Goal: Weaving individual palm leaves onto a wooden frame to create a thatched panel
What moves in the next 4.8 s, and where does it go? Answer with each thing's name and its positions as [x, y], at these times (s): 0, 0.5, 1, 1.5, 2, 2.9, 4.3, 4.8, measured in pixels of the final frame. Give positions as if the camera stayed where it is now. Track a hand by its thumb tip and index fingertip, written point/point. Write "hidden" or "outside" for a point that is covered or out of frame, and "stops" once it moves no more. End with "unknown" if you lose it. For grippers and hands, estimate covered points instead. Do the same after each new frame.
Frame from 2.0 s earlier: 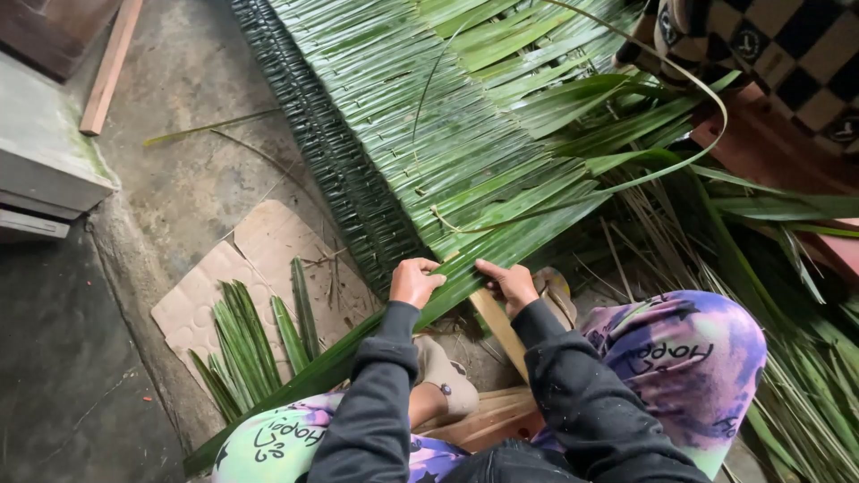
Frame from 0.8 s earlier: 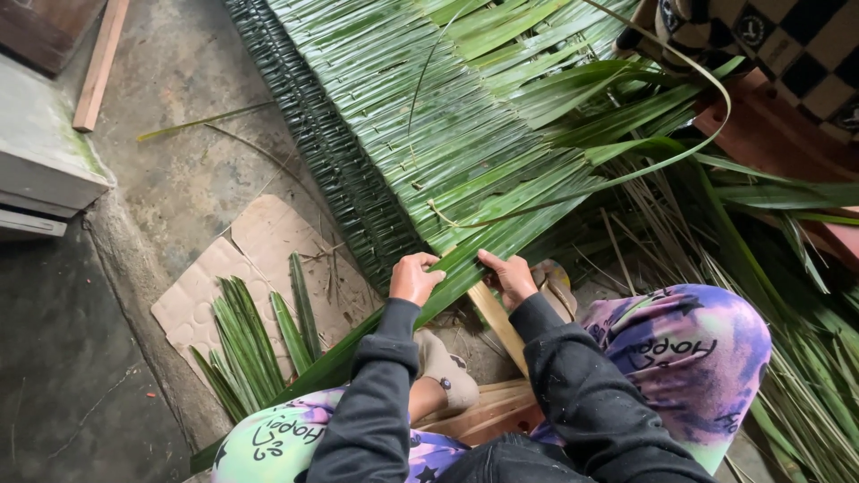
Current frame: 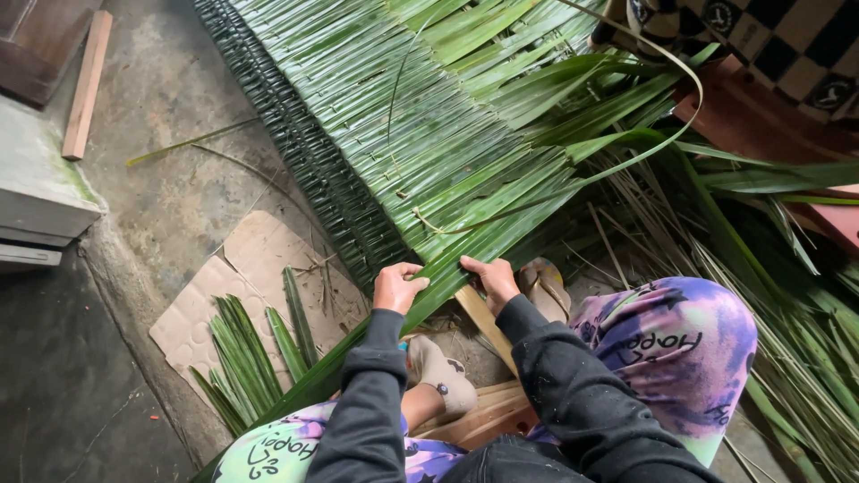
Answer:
long green palm leaf: [446, 271] [446, 272] [472, 257] [485, 245] [495, 235] [499, 233] [499, 231] [494, 227]
left hand: [426, 281]/[421, 270] [427, 280]/[405, 282] [449, 268]/[433, 281] [453, 251]/[440, 254] [455, 252]/[442, 255] [448, 253]/[442, 257] [446, 243]/[436, 248] [397, 229]/[392, 236]
right hand: [455, 257]/[468, 263] [452, 259]/[469, 264] [456, 259]/[470, 263] [465, 251]/[482, 272] [497, 219]/[515, 224] [514, 196]/[535, 206] [509, 193]/[525, 203] [456, 230]/[474, 236]

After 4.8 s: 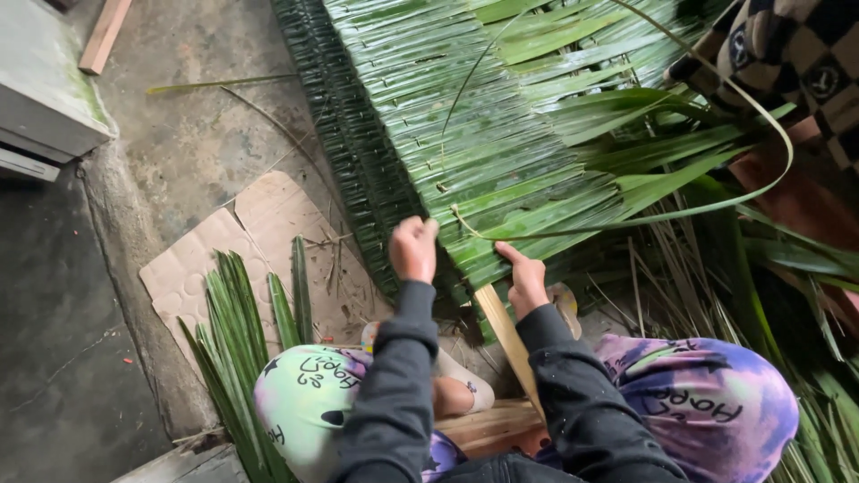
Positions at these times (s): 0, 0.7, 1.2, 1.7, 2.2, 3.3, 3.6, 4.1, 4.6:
thin stitching strip: [789, 153] [793, 143] [680, 85] [674, 80] [845, 147] [783, 389] [816, 395] [781, 390] [798, 385]
left hand: [437, 225]/[428, 230] [449, 135]/[445, 138] [471, 244]/[468, 248] [484, 253]/[478, 253] [488, 257]/[479, 257] [448, 275]/[449, 264] [462, 267]/[468, 266] [472, 299]/[467, 289] [473, 284]/[476, 281]

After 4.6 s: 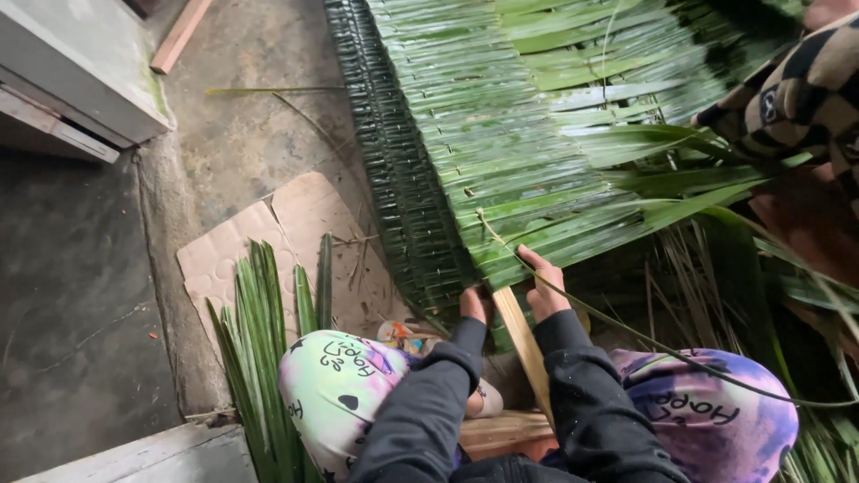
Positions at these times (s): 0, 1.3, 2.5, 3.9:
thin stitching strip: [805, 404] [794, 431] [793, 404] [781, 398]

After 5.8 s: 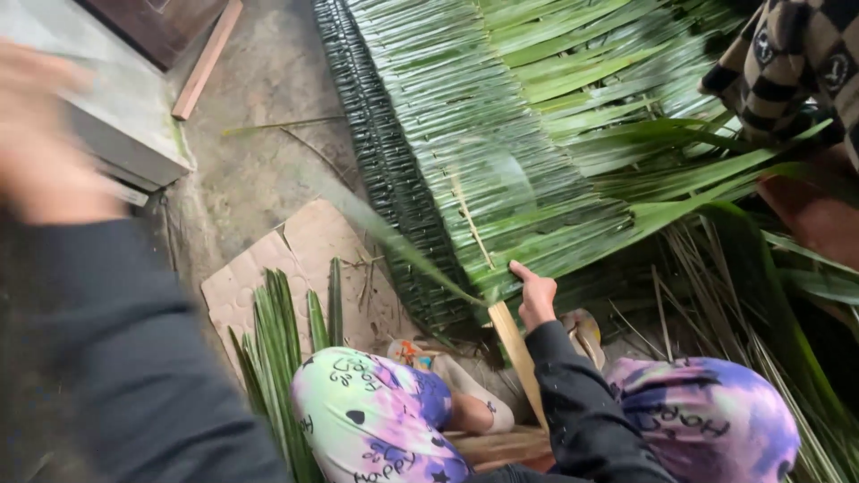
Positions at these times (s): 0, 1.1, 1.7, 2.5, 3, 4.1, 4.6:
thin stitching strip: [369, 221] [497, 178] [474, 144] [593, 174] [548, 443] [518, 381] [519, 381]
left hand: outside/[25, 58] [481, 218]/[480, 223] [505, 301]/[501, 296] [502, 313]/[502, 312] [599, 460]/[596, 414] [606, 412]/[587, 427] [606, 415]/[589, 431]

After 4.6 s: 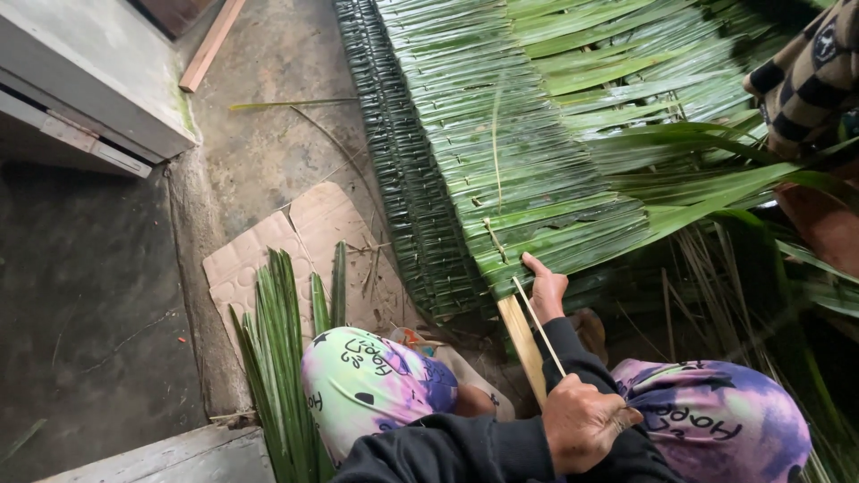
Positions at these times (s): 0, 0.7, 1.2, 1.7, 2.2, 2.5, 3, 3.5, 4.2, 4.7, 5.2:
thatched palm panel on wooden slat: [518, 134] [512, 131] [513, 134] [515, 131] [516, 127] [516, 129] [511, 122] [510, 119] [508, 125] [510, 117] [504, 123]
thin stitching strip: [562, 372] [588, 303] stops
broad dark green palm leaf: [338, 295] [338, 295] [338, 295] [338, 295] [338, 295] [338, 295] [338, 295] [338, 295] [338, 295] [338, 295] [325, 348]
narrow glossy green palm leaf: [321, 311] [321, 311] [321, 311] [321, 311] [321, 311] [321, 311] [321, 311] [321, 311] [321, 311] [321, 311] [311, 354]
left hand: [638, 414]/[617, 429] [503, 232]/[481, 236] [512, 246]/[481, 239] [499, 237]/[479, 218] [411, 241]/[404, 232] [239, 307]/[294, 241] [219, 341]/[286, 262] [221, 354]/[288, 278] [310, 400]/[301, 395] [354, 388]/[322, 372] [331, 383]/[318, 371]
right hand: [530, 256]/[529, 260] [521, 249]/[536, 259] [521, 249]/[538, 258] [522, 252]/[535, 260] [530, 244]/[539, 258] [563, 231]/[560, 251] [586, 239]/[563, 251] [592, 243]/[568, 252] [574, 254]/[564, 254] [576, 261]/[573, 256] [569, 263]/[565, 259]

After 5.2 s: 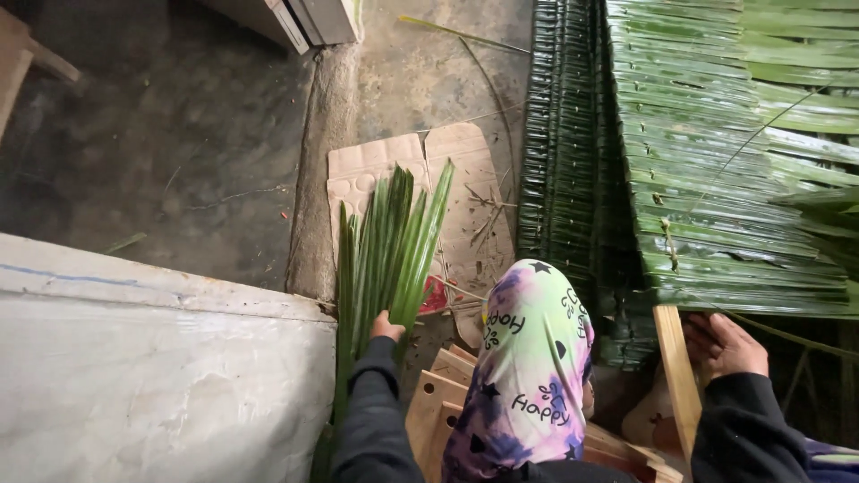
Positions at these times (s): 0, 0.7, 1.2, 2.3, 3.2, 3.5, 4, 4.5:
thatched palm panel on wooden slat: [718, 148] [739, 161] stops
broad dark green palm leaf: [409, 288] [423, 242] [471, 260] [497, 255] [493, 252] [496, 250] [500, 254] [501, 259]
narrow glossy green palm leaf: [395, 288] [402, 248] [403, 267] [364, 267] [429, 254] [458, 255] [472, 256] [475, 258]
left hand: [403, 323]/[393, 307] [414, 311]/[396, 285] [417, 341]/[405, 310] [373, 305]/[390, 292] [430, 304]/[425, 302] [457, 307]/[447, 299] [463, 306]/[456, 296] [466, 303]/[455, 294]
right hand: [720, 317]/[712, 312] [571, 298]/[579, 265] [476, 247]/[482, 235] [528, 225]/[493, 219] [486, 246]/[497, 237] [494, 253]/[500, 253] [497, 259]/[500, 257] [494, 263]/[498, 257]

